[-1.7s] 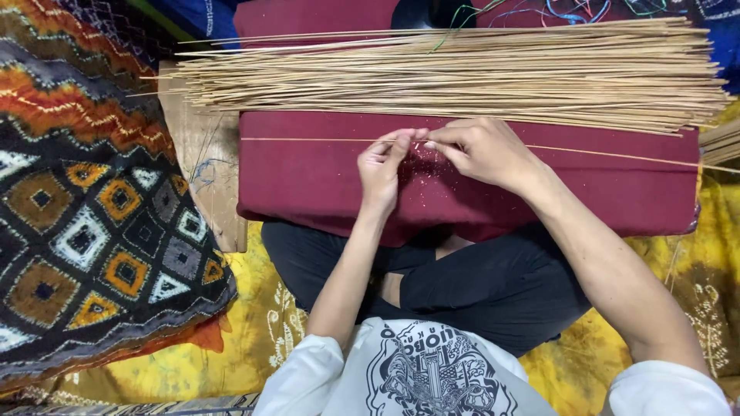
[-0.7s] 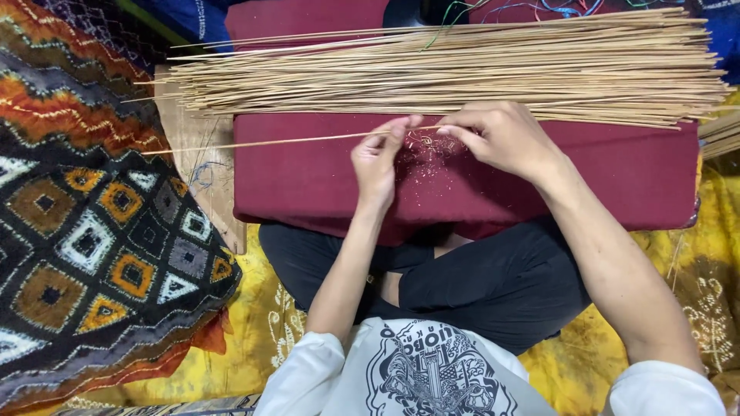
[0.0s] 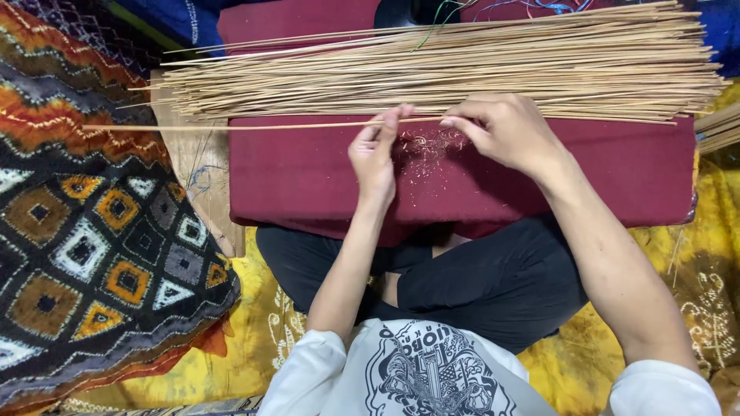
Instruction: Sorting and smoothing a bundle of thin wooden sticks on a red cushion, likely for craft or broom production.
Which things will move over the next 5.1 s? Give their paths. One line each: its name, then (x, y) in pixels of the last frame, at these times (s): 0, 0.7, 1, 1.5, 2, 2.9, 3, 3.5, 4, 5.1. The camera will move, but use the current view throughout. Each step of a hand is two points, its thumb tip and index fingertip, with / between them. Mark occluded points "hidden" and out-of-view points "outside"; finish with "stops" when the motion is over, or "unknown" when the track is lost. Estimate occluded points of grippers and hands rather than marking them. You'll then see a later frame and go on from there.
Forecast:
thin wooden stick: (341, 124) (320, 132) (311, 142) (325, 139) (323, 135) (326, 129) (339, 128) (328, 131) (311, 131) (309, 134)
left hand: (393, 116)/(402, 106) (391, 118)/(403, 106) (389, 121)/(400, 109) (403, 123)/(412, 113) (402, 121)/(409, 111) (401, 110)/(410, 101) (403, 118)/(412, 108) (407, 122)/(412, 109) (403, 116)/(409, 106) (406, 122)/(412, 112)
right hand: (456, 124)/(447, 122) (459, 120)/(447, 114) (457, 122)/(445, 119) (453, 126)/(442, 123) (454, 123)/(442, 120) (461, 110)/(451, 108) (458, 118)/(447, 116) (453, 118)/(442, 115) (454, 115)/(441, 109) (461, 114)/(458, 108)

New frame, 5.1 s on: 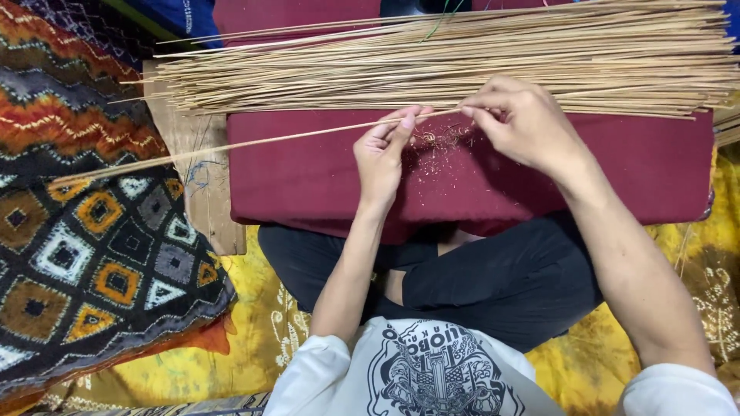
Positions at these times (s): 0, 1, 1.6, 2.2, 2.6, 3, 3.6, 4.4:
thin wooden stick: (310, 133) (327, 129) (330, 132) (312, 132) (255, 140) (248, 123) (247, 121) (251, 115)
left hand: (411, 121)/(417, 110) (394, 117)/(396, 109) (418, 125)/(419, 115) (405, 121)/(405, 109) (407, 114)/(402, 107) (392, 109)/(384, 104) (429, 114)/(424, 105) (423, 111)/(429, 100)
right hand: (468, 112)/(464, 105) (482, 109)/(470, 103) (465, 123)/(453, 119) (472, 121)/(460, 111) (459, 118)/(447, 114) (482, 109)/(475, 100) (479, 112)/(474, 105) (511, 103)/(502, 98)

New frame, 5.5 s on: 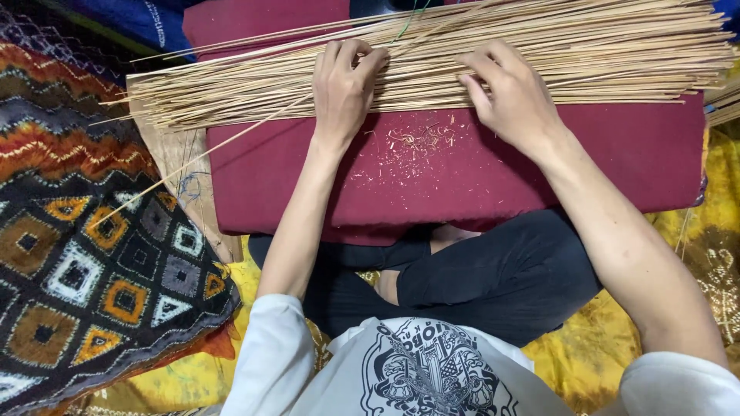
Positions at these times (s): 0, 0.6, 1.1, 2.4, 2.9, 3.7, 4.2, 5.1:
pile of wood shavings: (416, 142) (411, 139) (409, 137) (398, 148) (393, 146) (393, 148) (366, 139) (376, 143)
left hand: (383, 54)/(382, 48) (373, 114)/(385, 106) (362, 112)/(377, 106) (384, 95)/(381, 97) (381, 91)/(378, 87) (466, 204)/(455, 149) (429, 156)/(412, 118) (367, 140)/(371, 126)
right hand: (468, 76)/(463, 60) (422, 151)/(450, 110) (435, 140)/(466, 101) (441, 148)/(438, 104) (431, 152)/(414, 105) (460, 134)/(434, 94) (465, 138)/(441, 95) (415, 146)/(396, 108)

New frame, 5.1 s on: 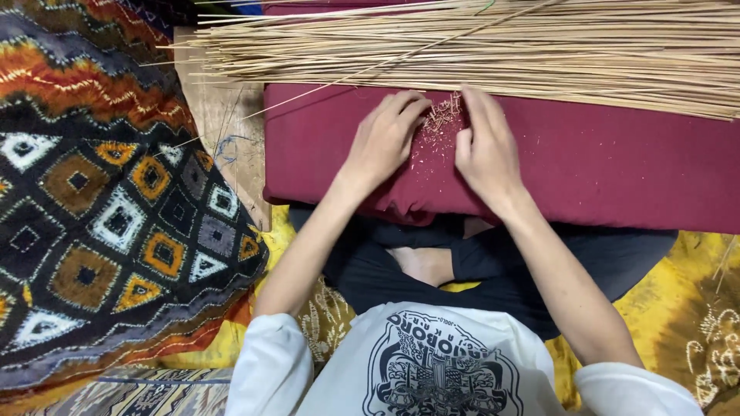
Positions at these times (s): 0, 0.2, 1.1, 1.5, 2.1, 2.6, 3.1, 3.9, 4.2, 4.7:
pile of wood shavings: (439, 118) (427, 122) (429, 123) (426, 120) (420, 134) (408, 151) (411, 151) (406, 155) (423, 145) (433, 138)
left hand: (420, 117)/(428, 102) (407, 121)/(421, 94) (399, 119)/(414, 95) (391, 112)/(401, 75) (379, 102)/(386, 79) (370, 63)/(370, 58) (359, 78)/(360, 72) (358, 71)/(350, 66) (358, 71)/(349, 67) (361, 79)/(358, 84)
right hand: (468, 130)/(458, 86) (453, 139)/(439, 92) (460, 133)/(446, 84) (446, 122)/(424, 70) (440, 117)/(412, 80) (410, 118)/(384, 84) (418, 128)/(395, 87) (405, 120)/(380, 90) (447, 140)/(416, 120) (465, 145)/(439, 98)

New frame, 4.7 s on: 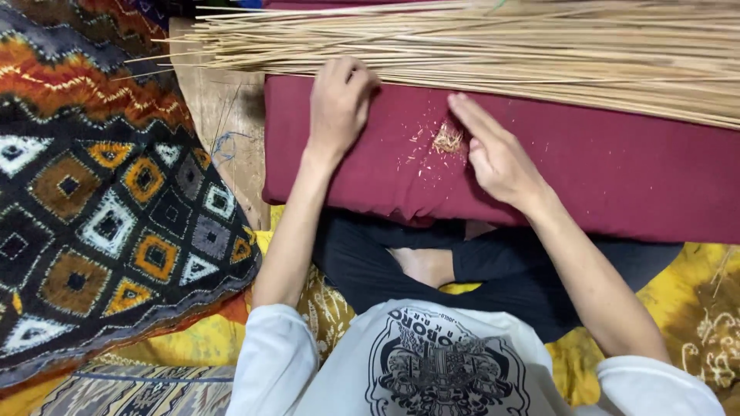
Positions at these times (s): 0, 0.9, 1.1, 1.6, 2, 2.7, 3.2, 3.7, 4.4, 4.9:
pile of wood shavings: (446, 140) (442, 154) (445, 155) (456, 160) (452, 157) (446, 152) stops
pinch of wood shavings: hidden hidden hidden hidden (417, 127) (266, 142) (198, 151) (210, 145) hidden hidden
left hand: (374, 77)/(371, 82) (415, 125)/(437, 92) (415, 125)/(436, 92) (413, 123)/(435, 92) (376, 85)/(422, 63) (257, 112)/(265, 84) (174, 132)/(178, 112) (164, 143)/(189, 120) (138, 162)/(174, 133) (147, 167)/(170, 148)
right hand: (479, 148)/(454, 100) (465, 173)/(434, 138) (459, 170)/(427, 150) (469, 169)/(459, 156) (430, 127)/(421, 114) (278, 160)/(256, 151) (196, 143)/(169, 151) (193, 135)/(184, 136) (165, 149)/(178, 153) (162, 154)/(162, 152)

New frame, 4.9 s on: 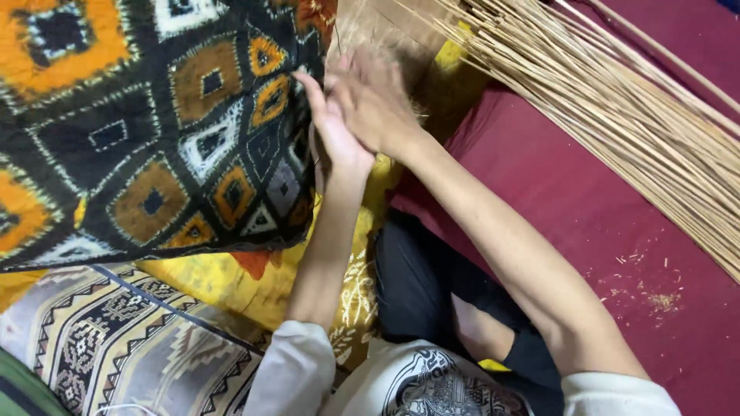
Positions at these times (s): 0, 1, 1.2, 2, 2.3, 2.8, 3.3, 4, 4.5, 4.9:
pile of wood shavings: (661, 300) (661, 300) (661, 300) (661, 300) (680, 293) (652, 266) (634, 252) (638, 253) (632, 242) (632, 229)
left hand: (299, 89)/(316, 67) (311, 95)/(334, 55) (334, 109)/(347, 59) (691, 364)/(735, 333) (682, 362)/(732, 317) (673, 353)/(730, 301) (693, 346)/(724, 270) (680, 411)/outside (674, 373)/(721, 317) (639, 319)/(680, 273)
right hand: (330, 87)/(318, 74) (337, 69)/(349, 28) (346, 104)/(348, 68) outside outside outside outside outside outside outside

